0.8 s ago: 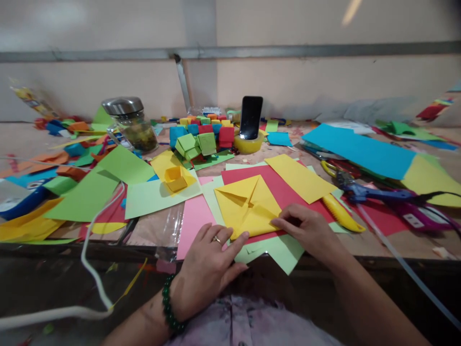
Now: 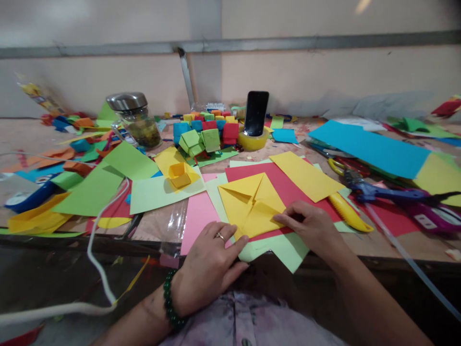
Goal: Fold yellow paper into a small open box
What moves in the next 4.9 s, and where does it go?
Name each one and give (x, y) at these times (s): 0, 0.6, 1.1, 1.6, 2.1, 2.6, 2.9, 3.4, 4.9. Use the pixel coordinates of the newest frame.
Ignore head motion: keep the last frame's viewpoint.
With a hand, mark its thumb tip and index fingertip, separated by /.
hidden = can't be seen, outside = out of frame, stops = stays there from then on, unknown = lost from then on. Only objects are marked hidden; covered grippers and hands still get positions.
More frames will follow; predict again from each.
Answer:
left hand: (245, 261)/(249, 238) (280, 243)/(265, 229) (271, 230)/(269, 219) (270, 230)/(269, 217) (292, 263)/(280, 219) (269, 283)/(256, 240) (273, 284)/(258, 237) (256, 290)/(246, 242) (253, 210)/(254, 188)
right hand: (274, 215)/(286, 224) (274, 217)/(286, 224) (286, 229)/(286, 208) (290, 231)/(281, 223) (296, 233)/(290, 226) (287, 227)/(291, 229) (272, 224)/(287, 216) (293, 219)/(301, 210) (275, 234)/(271, 238)

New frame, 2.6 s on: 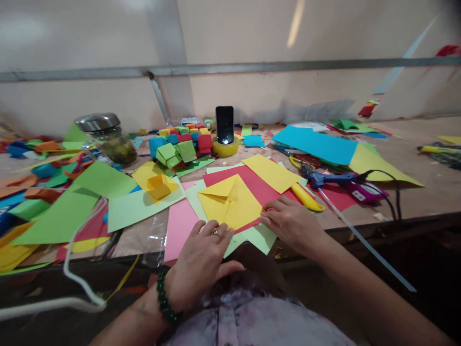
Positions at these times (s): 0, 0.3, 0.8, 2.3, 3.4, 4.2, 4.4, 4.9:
creased yellow origami paper: (230, 202) (230, 201) (228, 201) (231, 209) (226, 193) (223, 212) (221, 200) (223, 202)
left hand: (246, 266)/(234, 233) (249, 267)/(235, 230) (236, 276)/(225, 236) (228, 207)/(228, 188) (220, 173)/(216, 176) (207, 233)/(217, 229) (204, 210)/(199, 225) (207, 206)/(209, 208)
right hand: (258, 217)/(262, 218) (247, 217)/(258, 208) (263, 209)/(270, 202) (249, 224)/(247, 229) (247, 198)/(254, 169) (252, 223)/(245, 222) (246, 206)/(243, 197) (243, 198)/(243, 201)

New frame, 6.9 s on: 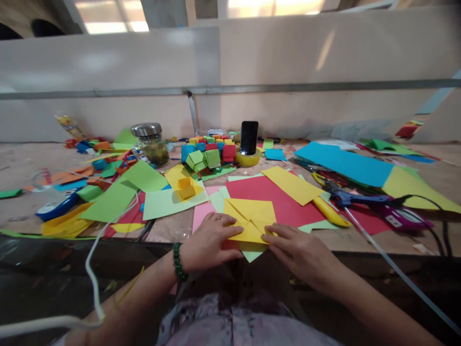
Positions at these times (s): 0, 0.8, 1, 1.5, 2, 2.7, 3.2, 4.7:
creased yellow origami paper: (250, 221) (251, 210) (252, 208) (251, 209) (250, 201) (251, 207) (256, 213) (254, 208)
left hand: (243, 255)/(245, 231) (237, 215)/(235, 224) (233, 206)/(226, 197) (236, 212)/(240, 201) (232, 207)/(233, 199) (238, 210)/(235, 199) (241, 215)/(240, 218) (236, 212)/(234, 217)
right hand: (274, 242)/(263, 239) (272, 216)/(276, 225) (270, 211)/(273, 216) (278, 218)/(287, 231) (269, 209)/(267, 200) (272, 210)/(267, 201) stops

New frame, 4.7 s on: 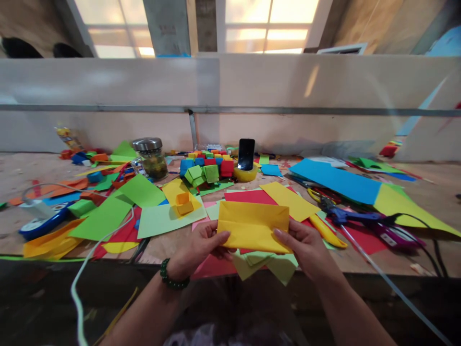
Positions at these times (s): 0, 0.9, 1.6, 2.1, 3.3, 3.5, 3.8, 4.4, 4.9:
creased yellow origami paper: (254, 227) (252, 227) (252, 224) (243, 236) (247, 256) (249, 265) (253, 261) (252, 265) (253, 267)
left hand: (236, 231)/(233, 236) (227, 226)/(225, 221) (211, 208)/(223, 212) (221, 208)/(227, 208) (256, 259)/(260, 247) (240, 253)/(258, 250) (245, 256)/(255, 245) (252, 253)/(253, 260) (252, 249)/(248, 266)
right hand: (274, 231)/(266, 219) (273, 230)/(270, 228) (269, 235)/(267, 228) (265, 257)/(260, 247) (256, 242)/(254, 234) (261, 250)/(260, 240) (264, 254)/(263, 243) (258, 258)/(256, 247) (262, 252)/(260, 247)

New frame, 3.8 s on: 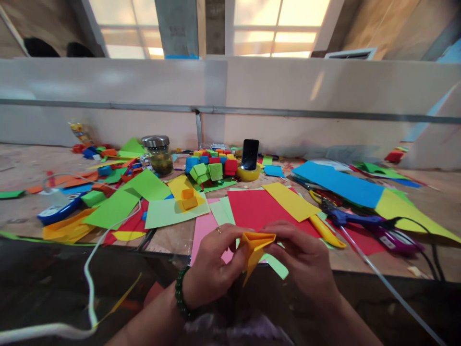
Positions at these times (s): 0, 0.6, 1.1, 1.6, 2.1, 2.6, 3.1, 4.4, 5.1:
creased yellow origami paper: (254, 251) (253, 255) (254, 255) (254, 261) (256, 252) (256, 251) (260, 250) (261, 243) (261, 246)
left hand: (246, 246)/(256, 237) (253, 244)/(254, 251) (254, 239)/(249, 255) (255, 236)/(244, 259) (247, 235)/(249, 251) (250, 232)/(253, 243) (245, 228)/(246, 225) (251, 227)/(256, 223) (252, 227)/(256, 241)
right hand: (264, 245)/(264, 234) (259, 248)/(257, 238) (263, 242)/(261, 238) (259, 235)/(257, 236) (259, 228)/(262, 232) (257, 226)/(262, 232) (258, 224)/(263, 233) (265, 220)/(266, 227) (261, 221)/(262, 229)

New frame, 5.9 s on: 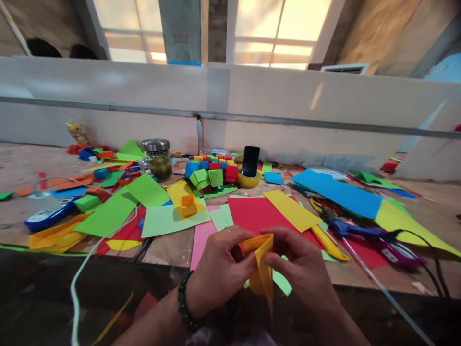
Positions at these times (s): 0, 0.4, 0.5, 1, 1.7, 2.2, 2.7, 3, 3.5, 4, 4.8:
left hand: (261, 252)/(263, 251) (258, 250)/(267, 260) (260, 254)/(269, 260) (257, 248)/(257, 256) (258, 249)/(260, 258) (256, 247)/(257, 253) (254, 245)/(262, 254) (256, 244)/(266, 247) (255, 242)/(264, 254) (252, 240)/(260, 253) (252, 240)/(260, 251)
right hand: (260, 251)/(259, 236) (266, 247)/(264, 246) (270, 247)/(268, 247) (268, 251)/(262, 249) (261, 247)/(258, 245) (260, 243)/(262, 246) (261, 236)/(266, 243) (261, 238)/(266, 241) (263, 235)/(268, 241) (262, 235)/(265, 239) (257, 237)/(266, 244)

